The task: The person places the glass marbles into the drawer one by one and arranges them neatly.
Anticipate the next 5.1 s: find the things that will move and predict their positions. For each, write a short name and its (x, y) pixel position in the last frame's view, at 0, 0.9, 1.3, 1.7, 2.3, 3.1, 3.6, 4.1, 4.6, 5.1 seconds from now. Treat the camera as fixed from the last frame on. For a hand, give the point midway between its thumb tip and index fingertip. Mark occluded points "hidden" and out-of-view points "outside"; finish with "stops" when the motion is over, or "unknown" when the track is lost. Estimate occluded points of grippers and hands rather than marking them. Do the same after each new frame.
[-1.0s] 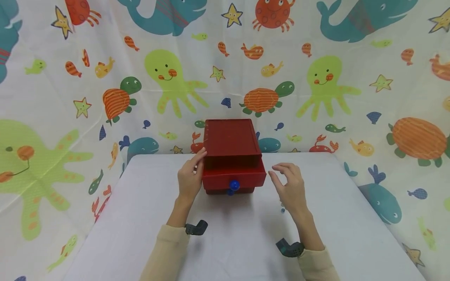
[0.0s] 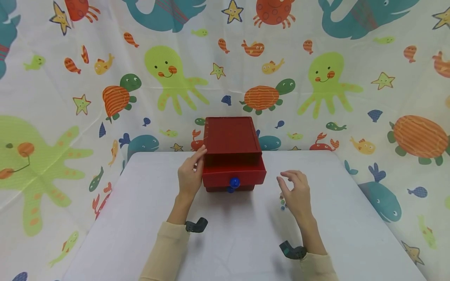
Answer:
right hand: (276, 176) (280, 181) (280, 184) (280, 187) (280, 190) (280, 194) (279, 196) stops

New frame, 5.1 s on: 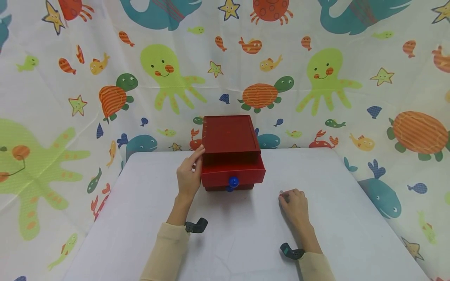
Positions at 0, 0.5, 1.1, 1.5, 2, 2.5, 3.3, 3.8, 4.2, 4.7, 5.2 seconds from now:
right hand: (278, 197) (279, 197) (278, 196) (279, 195) (279, 193) (279, 192) (279, 191) (280, 190) (279, 188) stops

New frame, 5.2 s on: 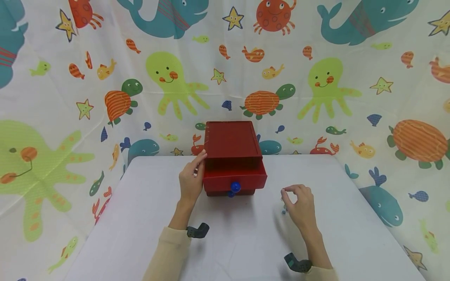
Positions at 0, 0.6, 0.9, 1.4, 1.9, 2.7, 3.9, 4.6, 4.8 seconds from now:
pinkish-red glass marble: (283, 189) (283, 189) (282, 188) (280, 185) (274, 176) (265, 170) hidden hidden hidden
right hand: (280, 191) (279, 190) (279, 190) (277, 186) (271, 177) (261, 173) (277, 181) (279, 186) (280, 188)

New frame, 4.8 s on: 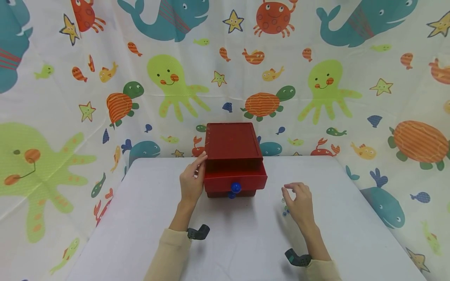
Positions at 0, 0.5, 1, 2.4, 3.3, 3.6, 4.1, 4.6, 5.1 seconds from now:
right hand: (281, 189) (281, 192) (284, 193) (282, 200) (282, 200) (282, 200) (283, 198) (282, 197) (282, 194)

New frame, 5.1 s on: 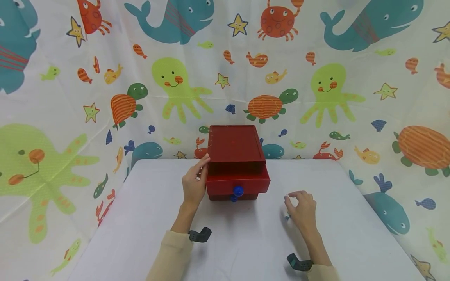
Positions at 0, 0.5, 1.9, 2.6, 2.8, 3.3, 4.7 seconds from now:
pale whitish glass marble: (286, 196) (286, 194) (284, 189) (282, 184) (281, 182) (273, 176) hidden
right hand: (284, 198) (284, 196) (281, 189) (280, 185) (279, 183) (272, 178) (262, 174)

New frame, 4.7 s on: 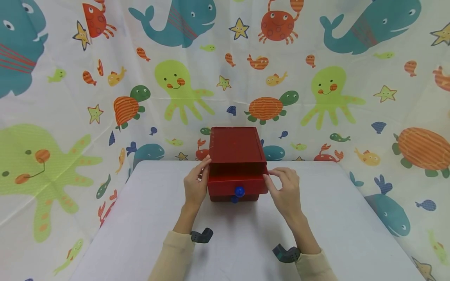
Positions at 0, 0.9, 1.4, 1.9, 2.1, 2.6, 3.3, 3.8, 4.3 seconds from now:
right hand: (263, 175) (271, 179) (274, 181) (277, 183) (278, 184) (281, 188) (285, 192) (288, 196) (291, 199)

